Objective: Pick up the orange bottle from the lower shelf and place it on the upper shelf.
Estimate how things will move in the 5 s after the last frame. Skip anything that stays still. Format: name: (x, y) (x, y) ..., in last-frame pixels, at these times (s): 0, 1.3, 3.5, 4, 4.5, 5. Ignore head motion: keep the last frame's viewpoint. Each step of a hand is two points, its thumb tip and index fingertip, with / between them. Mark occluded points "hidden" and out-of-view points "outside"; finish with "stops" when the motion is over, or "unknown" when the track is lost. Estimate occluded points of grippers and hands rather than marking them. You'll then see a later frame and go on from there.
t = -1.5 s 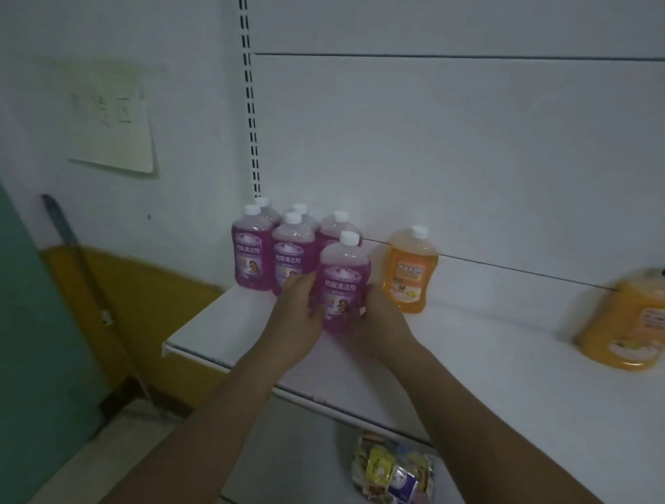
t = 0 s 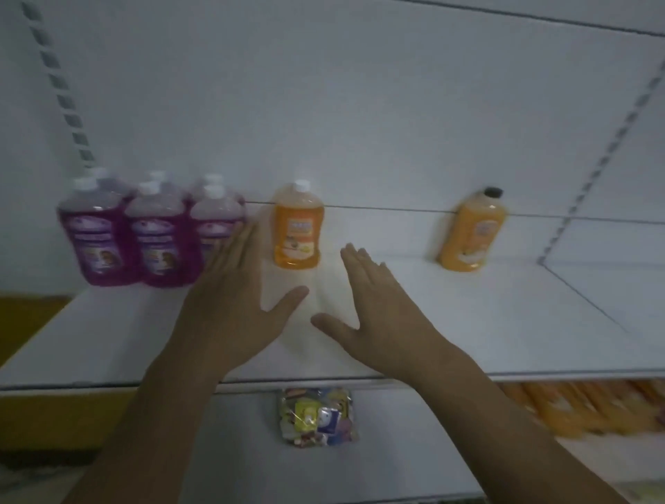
orange bottle with white cap: hidden outside outside outside outside (539, 260)
left hand: (307, 283)/(256, 215) outside outside outside outside (554, 309)/(538, 260)
right hand: (311, 312)/(343, 241) outside outside outside outside (545, 306)/(524, 278)

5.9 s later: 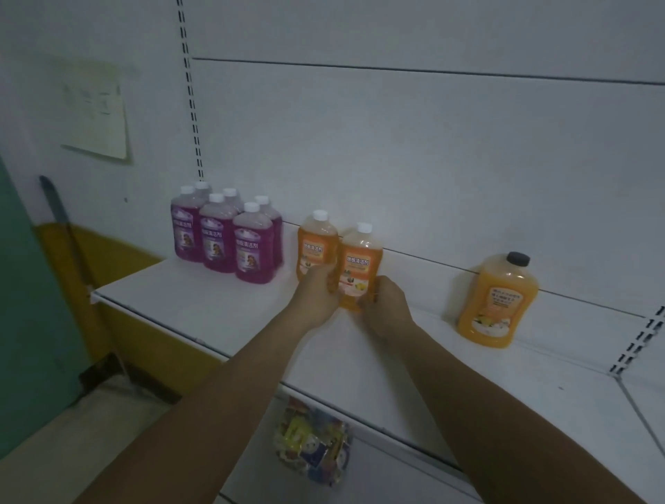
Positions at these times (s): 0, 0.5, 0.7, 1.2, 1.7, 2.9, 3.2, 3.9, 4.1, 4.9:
orange bottle with white cap: outside outside outside outside outside outside outside outside outside (404, 291)
left hand: (342, 290)/(351, 273) (345, 297)/(352, 282) (348, 294)/(355, 282) (461, 343)/(429, 265) outside outside outside outside outside (392, 315)/(400, 295)
right hand: (355, 291)/(362, 286) (357, 288)/(366, 283) (355, 288)/(368, 284) (464, 350)/(502, 309) outside outside outside outside outside (405, 325)/(413, 312)

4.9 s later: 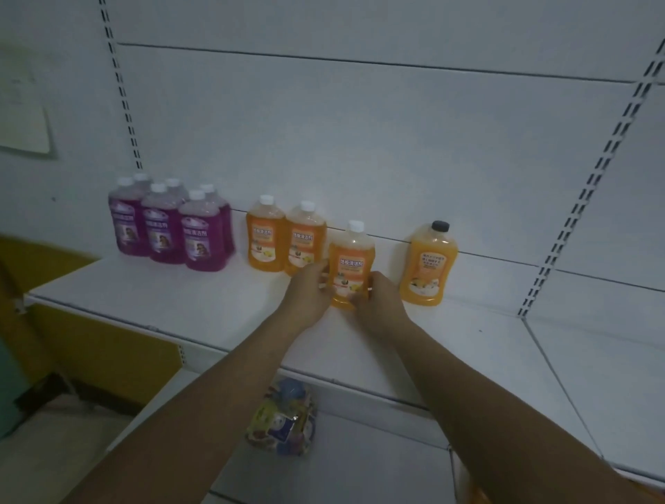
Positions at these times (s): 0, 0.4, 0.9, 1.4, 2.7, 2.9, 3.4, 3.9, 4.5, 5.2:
orange bottle with white cap: (351, 265) (346, 252) stops
orange bottle with white cap: outside outside outside outside outside outside outside outside (289, 288) (255, 246)
left hand: (338, 284)/(344, 266) (335, 290)/(340, 264) (338, 291)/(344, 270) (447, 316)/(399, 243) outside outside outside outside (282, 321)/(276, 286) (236, 269)/(246, 250)
right hand: (351, 292)/(358, 281) (348, 278)/(353, 273) (346, 274)/(351, 279) (453, 334)/(487, 287) outside outside outside outside (302, 333)/(309, 302) (260, 273)/(260, 274)

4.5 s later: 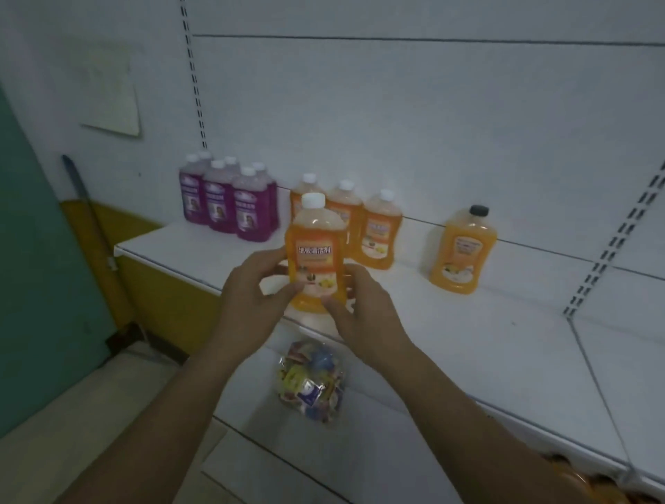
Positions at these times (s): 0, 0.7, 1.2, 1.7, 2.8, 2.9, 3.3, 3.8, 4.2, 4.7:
orange bottle with white cap: (316, 255) (294, 219) stops
orange bottle with black cap: (572, 500) (572, 500) (572, 500) (572, 500) (580, 503) (580, 503) outside outside (533, 284) (508, 268)
left hand: (305, 280)/(302, 248) (276, 239)/(285, 222) (279, 227)/(280, 217) (522, 487)/(520, 480) unknown
right hand: (323, 294)/(333, 268) (296, 245)/(296, 245) (289, 253)/(300, 241) (533, 489)/(527, 488) unknown

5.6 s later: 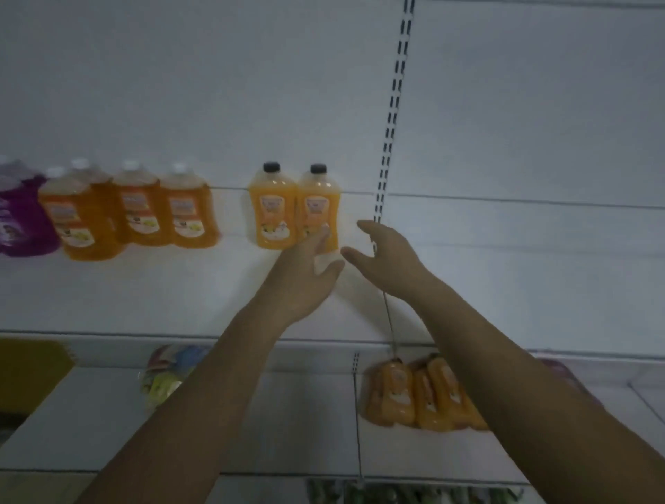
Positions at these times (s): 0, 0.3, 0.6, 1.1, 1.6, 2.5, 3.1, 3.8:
orange bottle with black cap: (479, 397) (479, 397) (479, 397) (477, 395) (479, 394) (386, 355) (361, 225) (364, 214)
left hand: (342, 257)/(333, 227) (430, 398)/(434, 372) (449, 437)/(445, 426) (472, 380)/(460, 375) (493, 405)/(492, 405) (365, 383)/(371, 346) (360, 243)/(364, 232) (375, 248)/(384, 232)
right hand: (343, 247)/(361, 220) (449, 374)/(442, 345) (482, 427)/(488, 418) (468, 393)/(491, 399) (472, 420)/(487, 404) (406, 401)/(404, 356) (372, 239)/(375, 230) (370, 226)/(375, 224)

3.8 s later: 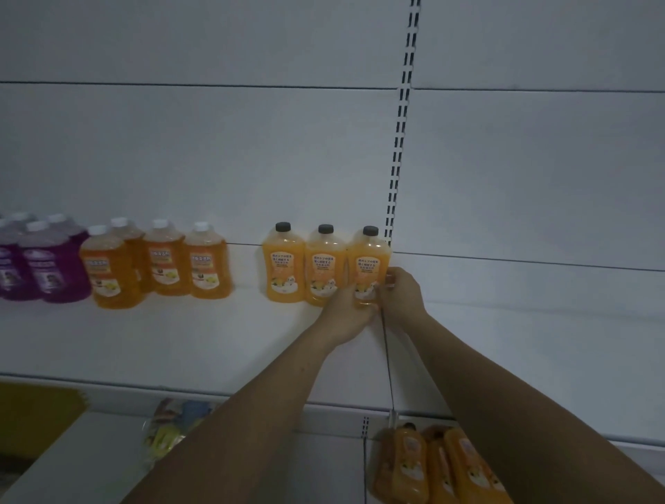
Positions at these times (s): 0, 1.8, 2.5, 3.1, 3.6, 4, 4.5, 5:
orange bottle with black cap: hidden (470, 467) outside (274, 300) (287, 280) (285, 276) (279, 274) (279, 274)
left hand: (375, 303)/(384, 288) (480, 486)/(469, 479) outside (244, 338)/(248, 312) (268, 301)/(276, 288) (266, 297)/(275, 287) (344, 350)/(344, 320) outside
right hand: (373, 280)/(378, 278) (476, 470)/(484, 474) outside (270, 338)/(281, 311) (284, 297)/(290, 288) (281, 293)/(289, 283) (413, 336)/(415, 318) outside

